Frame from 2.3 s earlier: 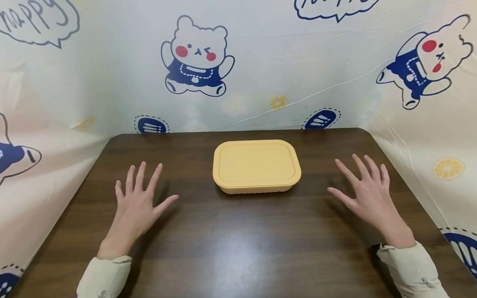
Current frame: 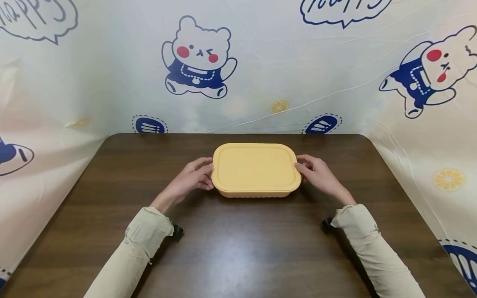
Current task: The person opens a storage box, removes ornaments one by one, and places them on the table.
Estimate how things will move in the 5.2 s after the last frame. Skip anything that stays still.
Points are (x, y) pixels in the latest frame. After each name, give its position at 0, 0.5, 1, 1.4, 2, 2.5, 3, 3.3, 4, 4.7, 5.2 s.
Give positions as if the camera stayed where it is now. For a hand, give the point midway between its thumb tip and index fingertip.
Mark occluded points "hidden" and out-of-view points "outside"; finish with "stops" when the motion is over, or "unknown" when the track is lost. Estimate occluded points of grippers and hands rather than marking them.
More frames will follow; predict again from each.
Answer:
yellow box lid: (256, 167) (255, 164) (256, 162) (256, 158) (255, 167) (256, 175) (257, 186) (258, 196) (257, 220) (256, 229) (256, 228)
left hand: (206, 163) (206, 160) (207, 160) (206, 156) (205, 163) (204, 172) (203, 183) (204, 194) (202, 219) (204, 227) (208, 224)
right hand: (287, 162) (287, 158) (289, 156) (291, 153) (292, 162) (293, 170) (297, 182) (298, 192) (299, 217) (293, 222) (291, 221)

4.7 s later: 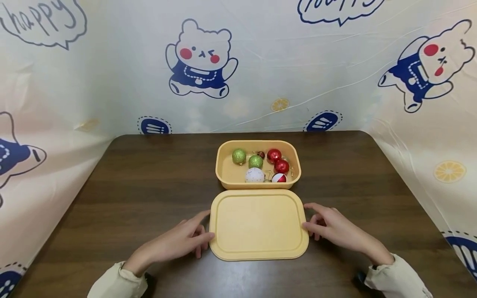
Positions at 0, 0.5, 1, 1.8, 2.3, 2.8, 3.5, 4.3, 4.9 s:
shiny red ball ornament: (282, 167) (282, 167) (282, 167) (282, 167) (282, 167) (282, 167) (280, 166) (281, 163) (284, 157)
left hand: (208, 222) (213, 219) (207, 199) (206, 154) (213, 160) stops
right hand: (295, 216) (293, 216) (291, 205) (282, 160) (282, 160) (273, 163) (270, 165) (270, 163) (272, 157)

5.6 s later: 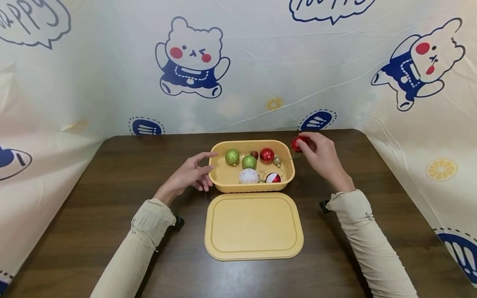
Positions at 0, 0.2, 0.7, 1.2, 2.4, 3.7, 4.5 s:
shiny red ball ornament: (299, 145) (304, 146) (302, 154) (299, 159) hidden (305, 162) (305, 162)
right hand: (292, 139) (299, 138) (296, 147) (294, 153) (284, 150) (265, 176) (264, 175)

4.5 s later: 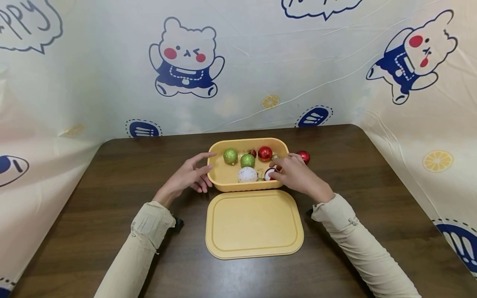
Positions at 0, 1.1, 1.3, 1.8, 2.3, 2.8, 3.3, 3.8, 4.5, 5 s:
red and white ball ornament: (271, 175) (276, 166) (276, 166) (276, 166) (282, 161) (303, 150) (319, 151) (317, 159) (315, 161) (312, 160)
right hand: (262, 173) (266, 164) (266, 164) (267, 164) (273, 159) (295, 147) (310, 147) (308, 153) (305, 154) (300, 149)

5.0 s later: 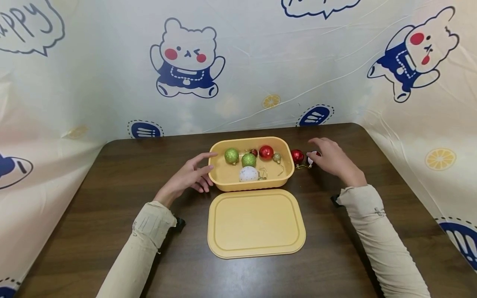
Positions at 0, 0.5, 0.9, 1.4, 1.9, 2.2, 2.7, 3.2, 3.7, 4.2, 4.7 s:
small gold glitter ornament: (262, 176) (262, 176) (260, 176) (256, 176) (259, 177) (260, 177) (261, 173) (264, 169) (281, 154) (307, 142) (321, 142)
right hand: (301, 148) (255, 170) (248, 173) (243, 177) (248, 186) (248, 179) (249, 176) (253, 169) (272, 154) (298, 141) (312, 141)

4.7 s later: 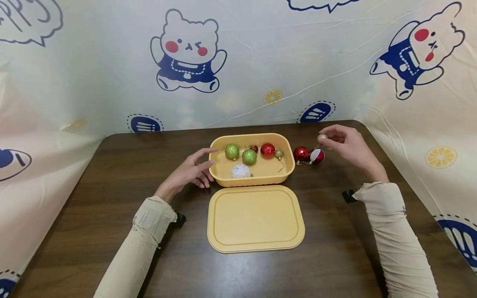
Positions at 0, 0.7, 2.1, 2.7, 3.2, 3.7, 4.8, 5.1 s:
small gold glitter ornament: (323, 139) (332, 154) (322, 159) stops
right hand: (314, 137) (324, 153) (324, 146) (296, 144) (263, 152) (238, 160) (228, 170) (228, 170)

